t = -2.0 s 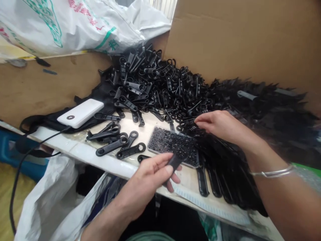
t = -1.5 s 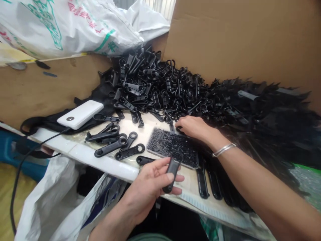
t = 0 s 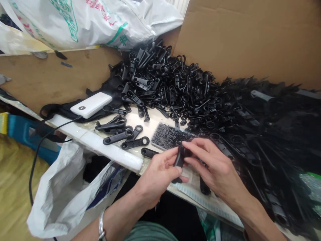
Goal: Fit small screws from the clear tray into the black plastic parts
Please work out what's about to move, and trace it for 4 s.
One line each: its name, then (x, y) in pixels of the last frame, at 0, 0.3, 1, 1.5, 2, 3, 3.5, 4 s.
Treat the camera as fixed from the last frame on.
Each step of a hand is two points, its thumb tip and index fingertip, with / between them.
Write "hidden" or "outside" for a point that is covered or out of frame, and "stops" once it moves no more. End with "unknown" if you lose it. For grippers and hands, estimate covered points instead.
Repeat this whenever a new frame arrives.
black plastic part with ring end: (179, 161) (177, 161) (177, 167) (139, 146) (113, 131) hidden hidden hidden
small round black plastic cap: hidden hidden hidden hidden hidden (199, 163) (195, 169) (199, 170)
left hand: (187, 172)/(191, 146) (185, 172)/(191, 147) (179, 172)/(183, 157) (139, 137)/(144, 127) (154, 150)/(153, 154) (135, 139)/(141, 129) unknown
right hand: (192, 155)/(183, 143) (190, 156)/(180, 143) (180, 170)/(170, 167) (183, 151)/(176, 146) (186, 122)/(183, 123) (202, 164)/(195, 153) (198, 171)/(191, 161) (203, 172)/(192, 161)

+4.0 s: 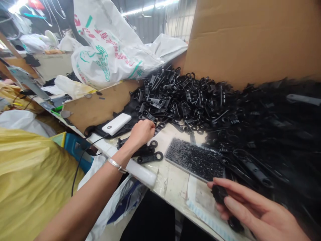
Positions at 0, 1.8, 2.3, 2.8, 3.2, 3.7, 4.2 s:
black plastic part with ring end: hidden hidden (208, 183) (193, 177) (188, 173) (192, 174) (196, 183)
small round black plastic cap: (219, 193) hidden hidden (207, 176) (198, 168) (196, 169) (198, 182)
left hand: (152, 129)/(154, 132) (152, 118)/(151, 114) (196, 167)/(206, 170) (200, 181)/(202, 162) (202, 190)/(206, 165) (197, 188)/(196, 159) (195, 189)/(198, 170)

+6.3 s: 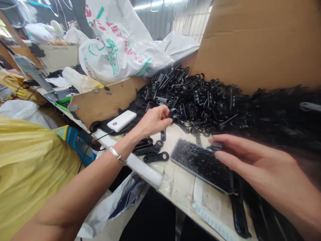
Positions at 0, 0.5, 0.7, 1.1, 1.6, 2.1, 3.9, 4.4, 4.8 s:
black plastic part with ring end: (168, 115) (188, 149) (189, 151) (186, 159) (170, 146) hidden hidden hidden hidden
black plastic part with ring end: hidden hidden hidden hidden hidden hidden (182, 174) (189, 179) (190, 170)
small round black plastic cap: (216, 146) (196, 144) (195, 145) (193, 155) (172, 144) hidden hidden hidden hidden
left hand: (169, 122)/(168, 120) (197, 161)/(205, 141) (197, 162)/(208, 143) (195, 166)/(202, 156) (169, 151)/(175, 152) (143, 148)/(149, 142) (194, 169)/(198, 160) (202, 176)/(210, 161) (199, 173)/(207, 161)
right hand: (216, 153)/(212, 141) (200, 150)/(198, 141) (199, 150)/(196, 143) unknown

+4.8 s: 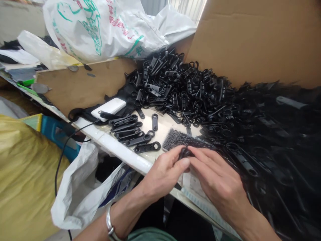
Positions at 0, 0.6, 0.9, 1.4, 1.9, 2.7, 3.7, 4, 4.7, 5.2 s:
black plastic part with ring end: (183, 158) (184, 153) (188, 157) (178, 149) (180, 152) (179, 158) hidden hidden hidden hidden
black plastic part with ring end: hidden hidden hidden hidden hidden hidden hidden hidden (192, 114) (180, 123)
left hand: (191, 161)/(199, 149) (191, 157)/(197, 145) (192, 161)/(193, 146) (180, 158)/(184, 138) (181, 159)/(184, 140) (187, 165)/(189, 142) (150, 131)/(151, 129) (138, 128)/(143, 125) (171, 128)/(171, 122) (178, 119)/(178, 105)
right hand: (196, 165)/(187, 159) (194, 162)/(192, 149) (193, 160)/(187, 148) (188, 153)/(186, 139) (188, 157)/(185, 147) (186, 157)/(183, 143) (192, 125)/(192, 131) unknown

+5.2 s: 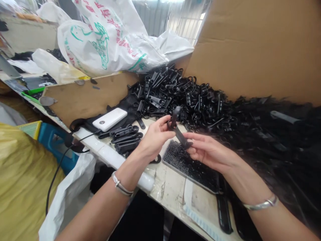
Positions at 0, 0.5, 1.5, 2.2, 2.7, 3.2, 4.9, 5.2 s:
black plastic part with ring end: (174, 118) (179, 119) (162, 135) (171, 153) (180, 161) (178, 157) hidden hidden
black plastic part with ring end: (181, 137) (184, 134) (181, 125) (170, 131) stops
small round black plastic cap: (189, 141) (189, 141) (189, 141) (188, 137) (186, 150) (177, 150) hidden hidden
left hand: (179, 133)/(179, 118) (185, 124)/(184, 106) (165, 128)/(169, 126) (175, 150)/(177, 141) (186, 161)/(190, 145) (186, 161)/(186, 141) (155, 148)/(158, 141) (146, 142)/(148, 136)
right hand: (187, 143)/(181, 136) (189, 124)/(188, 119) (186, 119)/(184, 121) (189, 139)/(187, 138) (189, 144)/(181, 141) (185, 151)/(181, 143) (202, 140)/(200, 143) (188, 136)/(191, 133)

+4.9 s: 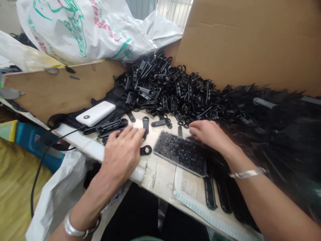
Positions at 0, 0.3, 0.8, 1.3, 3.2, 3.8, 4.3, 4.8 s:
black plastic part with ring end: (160, 123) (160, 123) (160, 123) (160, 123) (183, 179) (192, 178) (180, 181) (190, 193)
left hand: (143, 140)/(147, 133) (135, 135)/(137, 129) (136, 136)/(138, 132) (132, 135)/(137, 130) (199, 194)/(197, 166) (204, 196)/(208, 166) (185, 187)/(186, 166) (192, 197)/(200, 195)
right hand: (191, 129)/(189, 133) (178, 127)/(182, 124) (185, 124)/(182, 123) (172, 118)/(169, 115) (199, 186)/(189, 169) (202, 176)/(200, 166) (197, 193)/(190, 172) (192, 193)/(181, 189)

